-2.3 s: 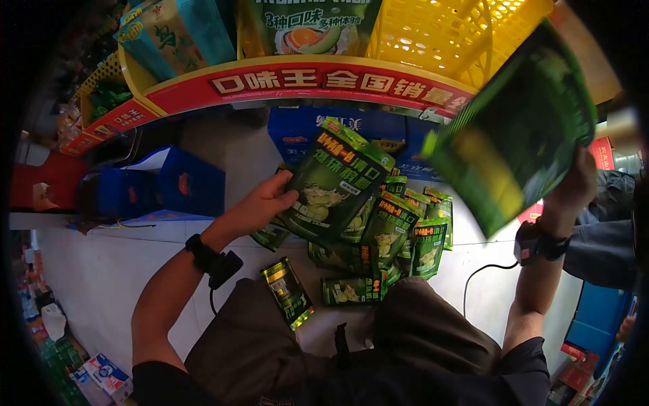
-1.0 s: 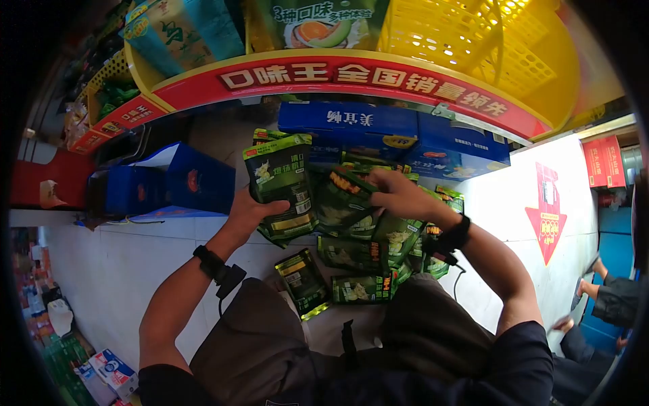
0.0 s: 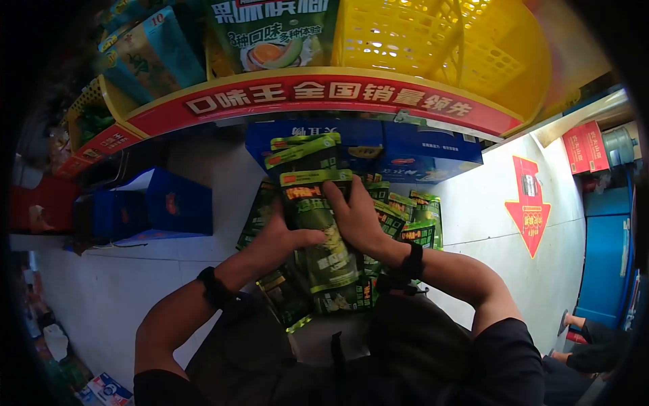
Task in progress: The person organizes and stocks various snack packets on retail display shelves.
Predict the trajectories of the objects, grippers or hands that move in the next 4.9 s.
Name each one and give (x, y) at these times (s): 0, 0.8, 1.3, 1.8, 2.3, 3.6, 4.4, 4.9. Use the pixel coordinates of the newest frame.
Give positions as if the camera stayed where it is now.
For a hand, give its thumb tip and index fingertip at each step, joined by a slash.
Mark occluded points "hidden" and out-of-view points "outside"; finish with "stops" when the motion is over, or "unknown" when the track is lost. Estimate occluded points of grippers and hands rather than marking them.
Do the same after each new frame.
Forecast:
stack of green snack packets: (307, 175) (266, 194) (277, 201) (305, 202) (318, 203) (297, 197) (319, 197) (270, 180)
green snack packet with yellow stripe: (307, 171) (265, 185) (277, 188) (305, 187) (319, 188) (297, 167) (314, 145) (266, 114)
green betel nut packet: (322, 229) (267, 240) (280, 237) hidden hidden hidden hidden hidden
green betel nut packet: (385, 225) (374, 238) (357, 219) (311, 238) (321, 240) (297, 230) (325, 236) (270, 234)
bunch of green snack packets: hidden (332, 210) (332, 210) (369, 217) (366, 217) (410, 232) (448, 212) hidden
left hand: (318, 224)/(306, 187) (268, 236)/(274, 218) (280, 231)/(290, 220) (309, 229)/(315, 216) (323, 232)/(328, 220) (297, 216)/(304, 203) (321, 212)/(324, 183) (265, 213)/(261, 143)
right hand: (330, 184)/(335, 180) (381, 227)/(385, 202) (358, 184)/(366, 174) (369, 227)/(373, 222) (364, 218)/(382, 213) (406, 236)/(398, 216) (429, 218)/(411, 177) unknown

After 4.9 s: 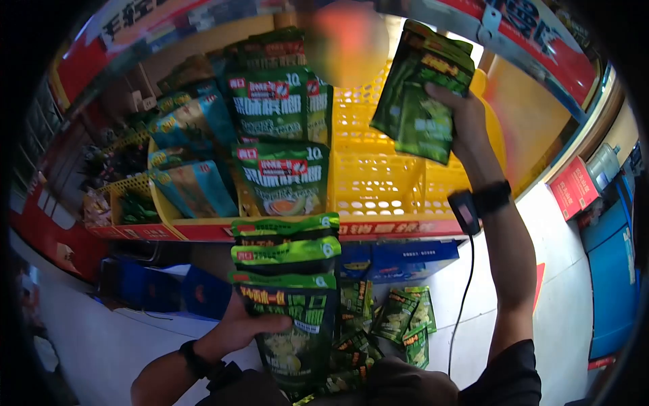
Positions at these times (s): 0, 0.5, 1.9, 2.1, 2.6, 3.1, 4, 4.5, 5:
stack of green snack packets: (289, 299) (261, 323) (277, 293) (266, 291) (383, 171) (423, 89) (403, 71) (393, 73) (381, 69)
green snack packet with yellow stripe: (286, 260) (239, 293) (252, 239) (232, 235) (391, 117) hidden hidden hidden hidden
green betel nut packet: (291, 330) (264, 354) (286, 328) (270, 326) (389, 198) (424, 94) (386, 119) (368, 122) (368, 122)
bunch of green snack packets: (424, 96) (358, 78) (358, 76) stops
left hand: (287, 318)/(283, 275) (254, 350)/(238, 308) (271, 307)/(254, 264) (257, 301)/(246, 260) (412, 184)/(375, 142) (363, 280)/(356, 245) (331, 307)/(348, 294) (339, 309)/(349, 300) (341, 309)/(349, 302)
right hand: (430, 85)/(426, 77) (365, 54)/(364, 43) (345, 79)/(369, 62) (364, 77)/(392, 64) (414, 215)/(399, 129) (429, 79)/(425, 71) (407, 96)/(433, 69) (396, 79)/(400, 69) (404, 73)/(397, 42)

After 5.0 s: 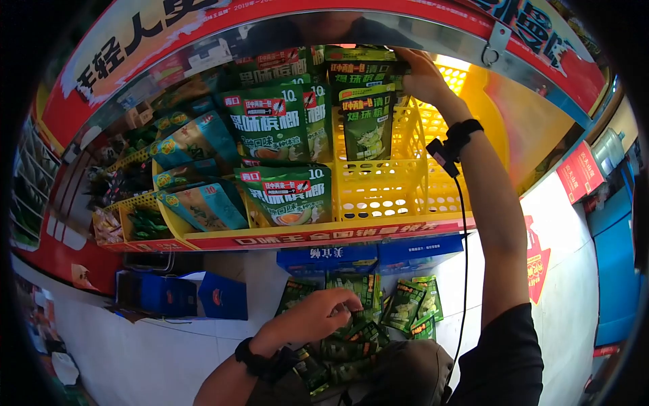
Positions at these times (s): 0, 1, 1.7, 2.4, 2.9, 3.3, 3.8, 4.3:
stack of green snack packets: (379, 69) (399, 83) stops
green betel nut packet: (368, 124) (472, 85) hidden hidden hidden hidden hidden hidden
small bunch of green snack packets: (404, 307) (404, 307) (404, 307) (399, 305) (384, 324) (391, 320) (410, 324) (396, 327)
green betel nut packet: hidden hidden (367, 290) (367, 290) (367, 290) (374, 281) (379, 270) (367, 289)
left hand: (349, 314)/(357, 306) (360, 323)/(366, 315) (326, 326)/(320, 303) (349, 296)/(347, 296) (347, 296)/(351, 293) (354, 294)/(358, 288) (359, 292)/(362, 286) (344, 304)/(340, 288)
right hand: (404, 73)/(394, 41) (474, 89)/(477, 85) (448, 280)/(439, 275) (398, 304)/(400, 300) (388, 323)/(385, 312) (397, 318)/(393, 308) (413, 331)/(406, 317) (400, 336)/(399, 321)

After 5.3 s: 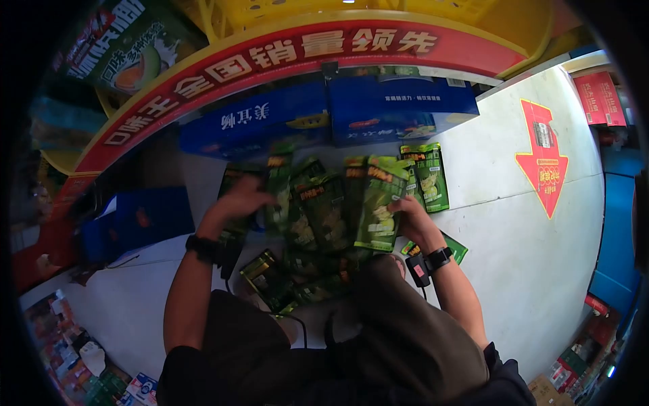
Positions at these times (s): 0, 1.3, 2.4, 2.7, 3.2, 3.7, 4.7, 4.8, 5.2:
green betel nut packet: (282, 193) (538, 43) outside outside outside outside outside hidden hidden
left hand: (269, 197)/(265, 191) outside outside outside outside outside outside outside outside

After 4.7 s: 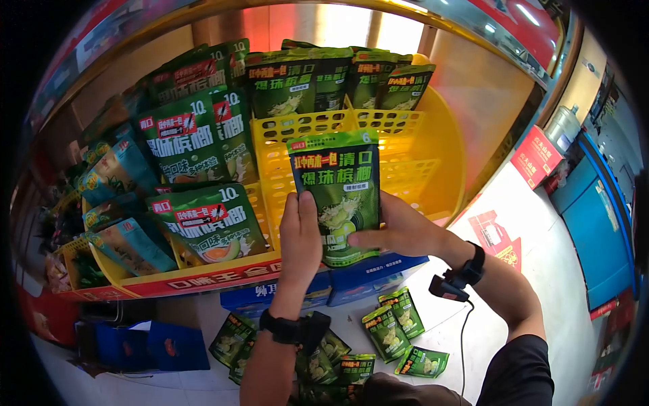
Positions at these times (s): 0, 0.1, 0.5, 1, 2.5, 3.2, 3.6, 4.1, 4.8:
green betel nut packet: (339, 199) (362, 167) (404, 66) (395, 75) (399, 84) stops
handful of green snack packets: hidden hidden hidden hidden (320, 363) (320, 363) (313, 357) (311, 355) (331, 339)
left hand: (305, 190)/(318, 196) (310, 191)/(324, 199) (336, 213)/(336, 212) (338, 214)/(337, 211) (342, 220)/(340, 219) (338, 342)/(334, 337) (319, 352)/(306, 342) (322, 361)/(288, 352) (328, 333)/(313, 326)
right hand: (355, 234)/(340, 198) (373, 205)/(364, 173) (406, 84)/(412, 71) (402, 95)/(417, 76) (390, 125)/(393, 110) (411, 311)/(402, 307) (385, 339)/(405, 316) (391, 335)/(389, 330) (392, 332)/(393, 317)

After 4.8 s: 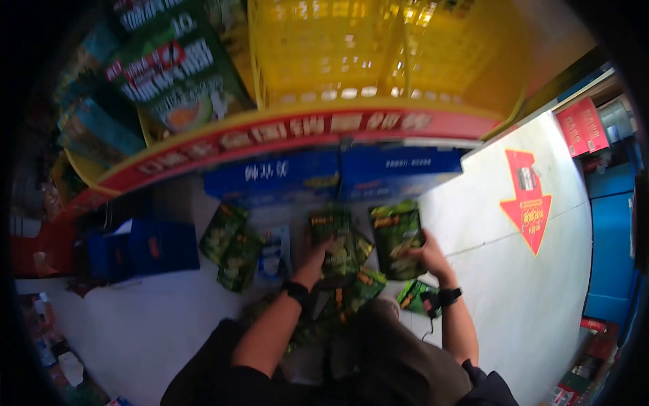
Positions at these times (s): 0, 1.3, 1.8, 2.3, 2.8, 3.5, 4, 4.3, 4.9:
pair of green snack packets: (398, 241) outside outside outside outside outside outside outside hidden
handful of green snack packets: (333, 244) (215, 128) (202, 59) outside outside outside outside outside outside
left hand: (330, 235)/(315, 225) (197, 133)/(210, 97) (177, 44)/(192, 28) (290, 97)/(277, 44) (316, 165)/(319, 96) (314, 166)/(316, 98) (311, 166)/(320, 95) (313, 167)/(323, 96) (298, 187)/(316, 156)
right hand: (403, 250)/(408, 232) outside outside (493, 12)/outside outside outside outside outside (466, 132)/(470, 120)

